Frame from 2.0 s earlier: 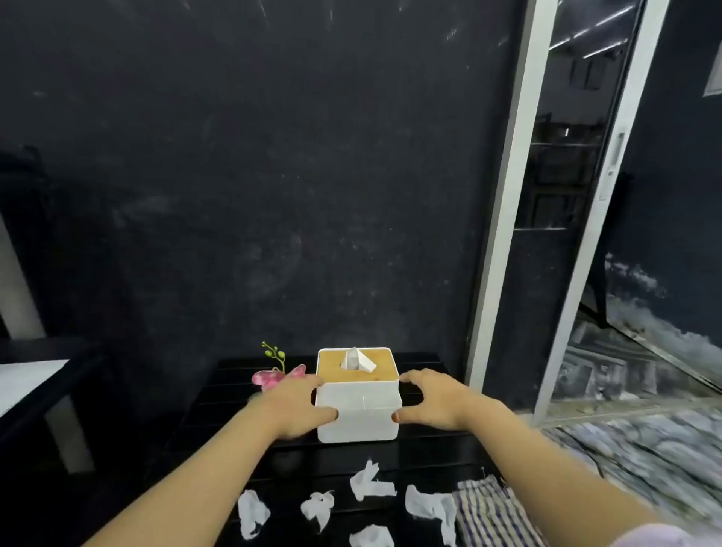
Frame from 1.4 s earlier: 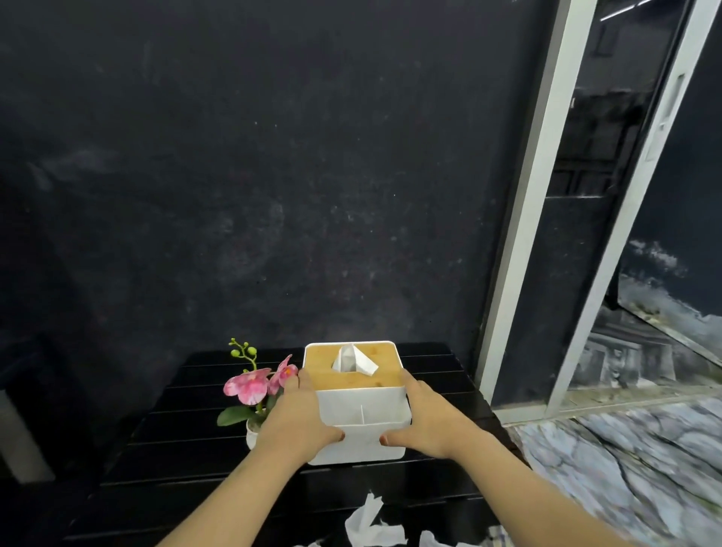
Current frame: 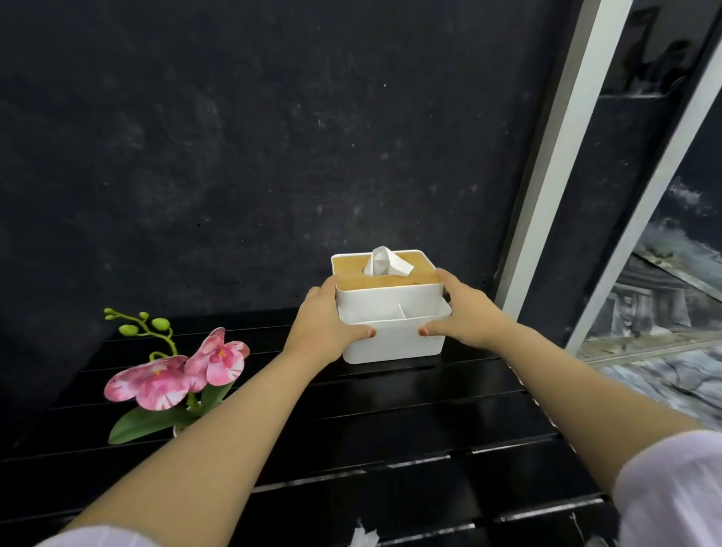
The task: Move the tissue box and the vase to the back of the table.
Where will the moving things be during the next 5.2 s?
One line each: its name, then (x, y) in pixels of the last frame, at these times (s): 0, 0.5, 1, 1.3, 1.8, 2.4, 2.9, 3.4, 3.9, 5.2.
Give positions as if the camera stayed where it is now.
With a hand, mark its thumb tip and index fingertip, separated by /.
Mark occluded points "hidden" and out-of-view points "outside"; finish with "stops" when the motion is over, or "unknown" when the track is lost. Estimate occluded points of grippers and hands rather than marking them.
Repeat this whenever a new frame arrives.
small white vase with pink orchid: (186, 394) (186, 394) (186, 394) (186, 394) (186, 394) (194, 397) (218, 374) (269, 330) (292, 301) (290, 304)
left hand: (376, 328)/(353, 278) (375, 324)/(351, 273) (360, 393)/(324, 327) (324, 469)/(288, 390) (214, 491)/(170, 453) (223, 441)/(193, 428) (243, 425)/(220, 398) (287, 372)/(272, 350) (309, 338)/(292, 322) (235, 477)/(232, 424)
right hand: (413, 326)/(424, 272) (413, 321)/(424, 267) (365, 405)/(380, 352) (323, 465)/(343, 401) (322, 499)/(346, 403) (306, 474)/(341, 404) (317, 496)/(341, 400) (306, 482)/(337, 395) (307, 469)/(337, 394) (332, 483)/(344, 419)

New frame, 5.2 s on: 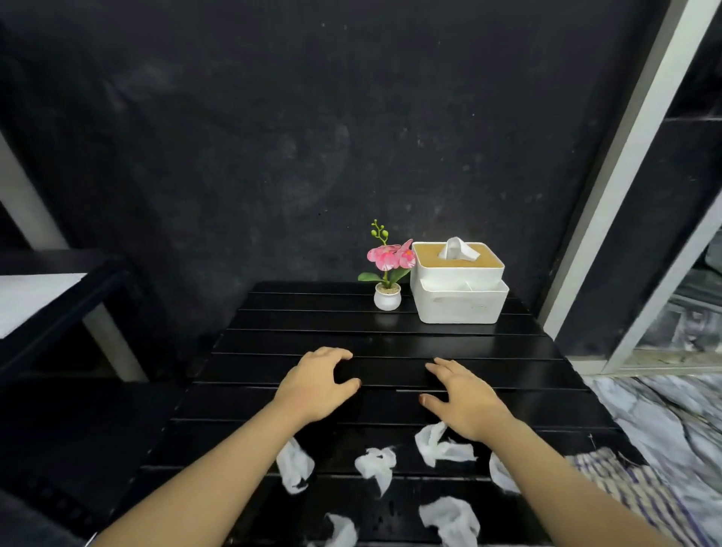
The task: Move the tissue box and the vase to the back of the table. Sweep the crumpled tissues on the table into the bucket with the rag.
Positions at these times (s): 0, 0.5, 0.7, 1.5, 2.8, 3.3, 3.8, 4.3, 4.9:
blue and white checked rag: (632, 496) (632, 496) (632, 496) (617, 485) (469, 475) (479, 457) (585, 485) (559, 463) (443, 405)
crumpled white tissue: (441, 447) (441, 447) (441, 447) (441, 447) (441, 447) (441, 447) (441, 447) (441, 447) (387, 447)
crumpled white tissue: (451, 520) (451, 520) (451, 520) (451, 520) (394, 530) (370, 530) stops
left hand: (360, 376)/(353, 348) (259, 439)/(259, 404) (192, 481)/(202, 439) (151, 537)/(159, 479) (146, 541)/(160, 481) (149, 539)/(161, 479) outside/(160, 492) outside/(158, 493) outside/(156, 486)
right hand: (419, 392)/(425, 357) (493, 439)/(475, 404) (567, 484)/(536, 444) (617, 546)/(606, 488) outside/(422, 486) outside/(477, 492) outside (585, 536)/(565, 485) (432, 449)/(418, 418)

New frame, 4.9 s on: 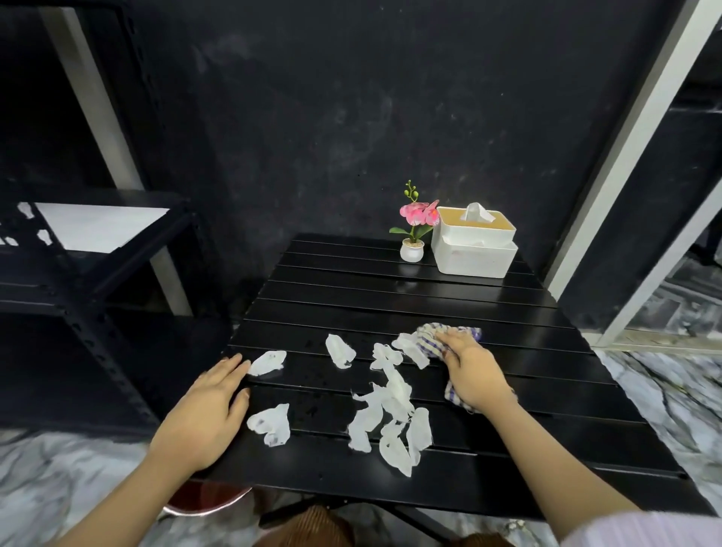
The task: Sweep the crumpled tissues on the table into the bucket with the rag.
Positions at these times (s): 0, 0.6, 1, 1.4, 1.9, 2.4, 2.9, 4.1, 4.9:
blue and white checked rag: (449, 355) (353, 364) (473, 369) (582, 407) (445, 344) (345, 333) (287, 354) (542, 434) (373, 406)
crumpled white tissue: (340, 351) (304, 378) (305, 386) (305, 386) (305, 386) (305, 386) (287, 393) hidden hidden
crumpled white tissue: (385, 356) (305, 358) (307, 355) (307, 355) (307, 355) (307, 355) (280, 378) hidden hidden
crumpled white tissue: (411, 348) (365, 364) (336, 374) (336, 374) (336, 374) (336, 374) hidden hidden hidden
crumpled white tissue: (367, 417) (344, 422) (347, 423) (347, 423) (347, 423) (347, 423) (347, 423) (347, 423) hidden
right hand: (446, 350)/(436, 331) (355, 368)/(335, 355) (483, 343)/(470, 324) (594, 400)/(587, 380) (447, 336)/(441, 320) (346, 329)/(335, 316) (294, 354)/(274, 345) (551, 441)/(536, 411) (371, 420)/(371, 381)

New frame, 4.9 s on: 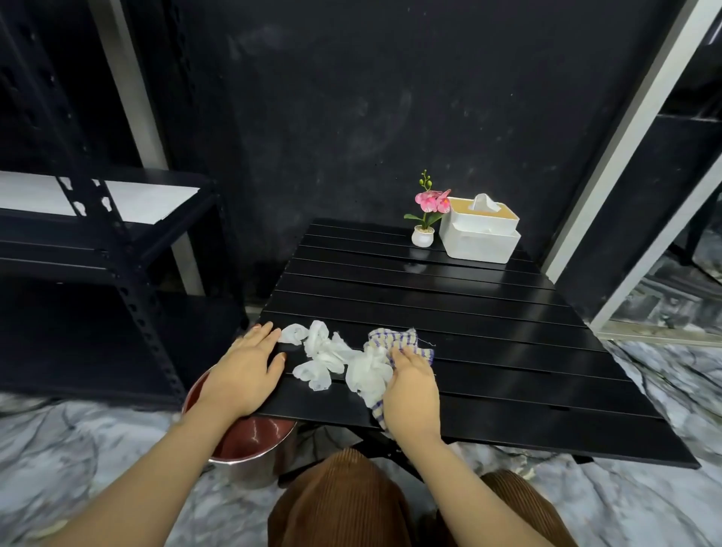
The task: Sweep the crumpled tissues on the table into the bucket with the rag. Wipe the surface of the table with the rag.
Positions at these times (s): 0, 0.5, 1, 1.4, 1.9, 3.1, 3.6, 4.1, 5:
blue and white checked rag: (400, 361) (380, 361) (528, 399) (503, 398) (375, 381) (350, 360) (416, 372) (501, 384) (586, 389)
left hand: (282, 349)/(276, 320) (281, 349)/(277, 319) (282, 350)/(276, 321) (277, 353)/(273, 323) (276, 351)/(267, 320) (278, 332)/(274, 301) (307, 347)/(302, 317) stops
right hand: (400, 372)/(398, 341) (398, 345)/(388, 324) (539, 396)/(531, 374) (503, 390)/(496, 362) (373, 368)/(379, 341) (370, 341)/(355, 313) (424, 361)/(415, 340) (519, 381)/(505, 361) (599, 384)/(591, 365)

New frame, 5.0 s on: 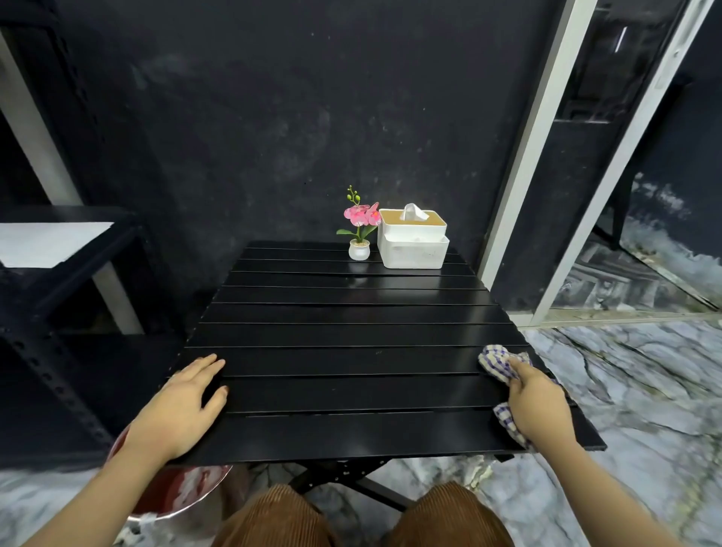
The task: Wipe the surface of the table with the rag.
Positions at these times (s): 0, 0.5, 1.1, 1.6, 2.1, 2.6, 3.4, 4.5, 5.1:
blue and white checked rag: (507, 386) (392, 370) (369, 397) (524, 388) (426, 346) (287, 378) (490, 349) (280, 356) (391, 389)
left hand: (226, 385)/(224, 353) (228, 383)/(224, 350) (228, 384)/(222, 352) (235, 374)/(227, 344) (236, 371)/(230, 342) (234, 371)/(228, 341) (244, 345)/(236, 320) (243, 344)/(234, 318) (236, 364)/(229, 335)
right hand: (516, 379)/(510, 361) (396, 361)/(388, 341) (374, 386)/(358, 371) (536, 389)/(522, 375) (431, 346)/(420, 328) (298, 372)/(279, 346) (500, 346)/(491, 336) (287, 350)/(275, 323) (404, 378)/(388, 369)

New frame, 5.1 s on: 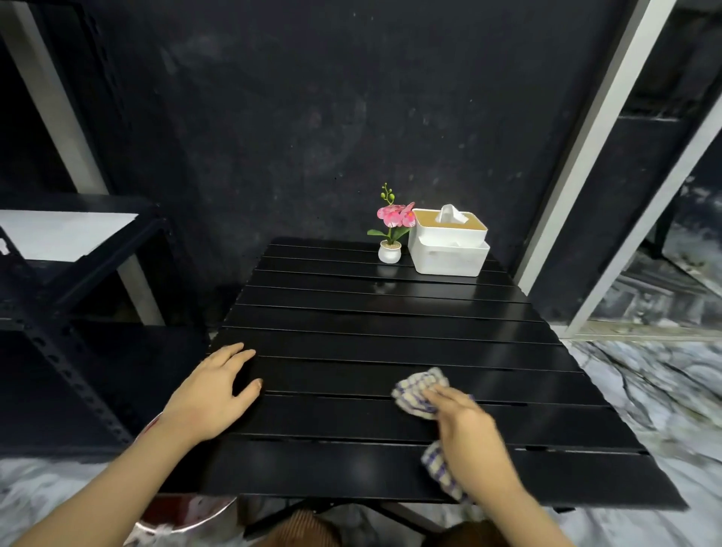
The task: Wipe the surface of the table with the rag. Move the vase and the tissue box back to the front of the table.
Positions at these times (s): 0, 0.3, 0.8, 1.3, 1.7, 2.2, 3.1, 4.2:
blue and white checked rag: (431, 417) (541, 412) (395, 372) (319, 414) (473, 422) (570, 425) (573, 423) hidden
left hand: (261, 377)/(254, 344) (253, 395)/(246, 357) (253, 394)/(245, 356) (250, 396)/(243, 358) (249, 401)/(244, 365) (249, 404)/(246, 367) (251, 401)/(246, 364) (340, 301)/(330, 276)
right hand: (447, 406)/(428, 393) (558, 414)/(541, 397) (405, 361)/(388, 348) (330, 412)/(310, 380) (480, 413)/(463, 389) (579, 424)/(558, 403) (581, 422)/(564, 399) (388, 292)/(400, 268)

